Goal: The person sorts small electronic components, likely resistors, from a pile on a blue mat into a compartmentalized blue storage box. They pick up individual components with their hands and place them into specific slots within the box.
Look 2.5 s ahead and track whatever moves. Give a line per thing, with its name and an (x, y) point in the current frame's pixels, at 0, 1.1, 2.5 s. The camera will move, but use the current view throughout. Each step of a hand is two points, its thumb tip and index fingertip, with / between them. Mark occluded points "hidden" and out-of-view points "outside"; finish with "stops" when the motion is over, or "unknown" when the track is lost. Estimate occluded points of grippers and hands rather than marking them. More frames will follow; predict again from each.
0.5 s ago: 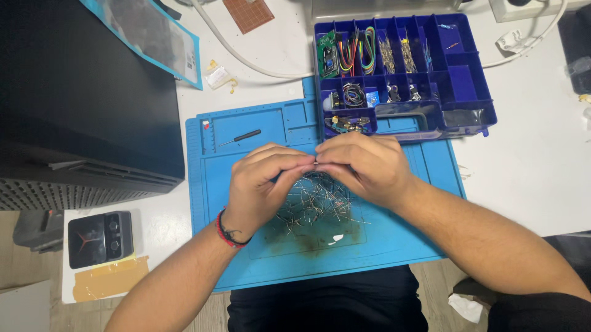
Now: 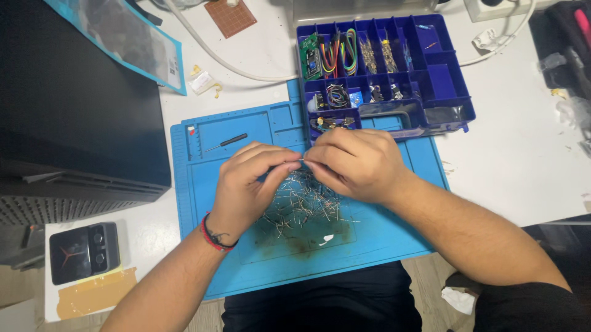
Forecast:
left hand: (296, 163)/(300, 153) (286, 189)/(289, 173) (296, 175)/(295, 174)
right hand: (305, 156)/(310, 157) (357, 100)/(361, 95) (308, 176)/(313, 172)

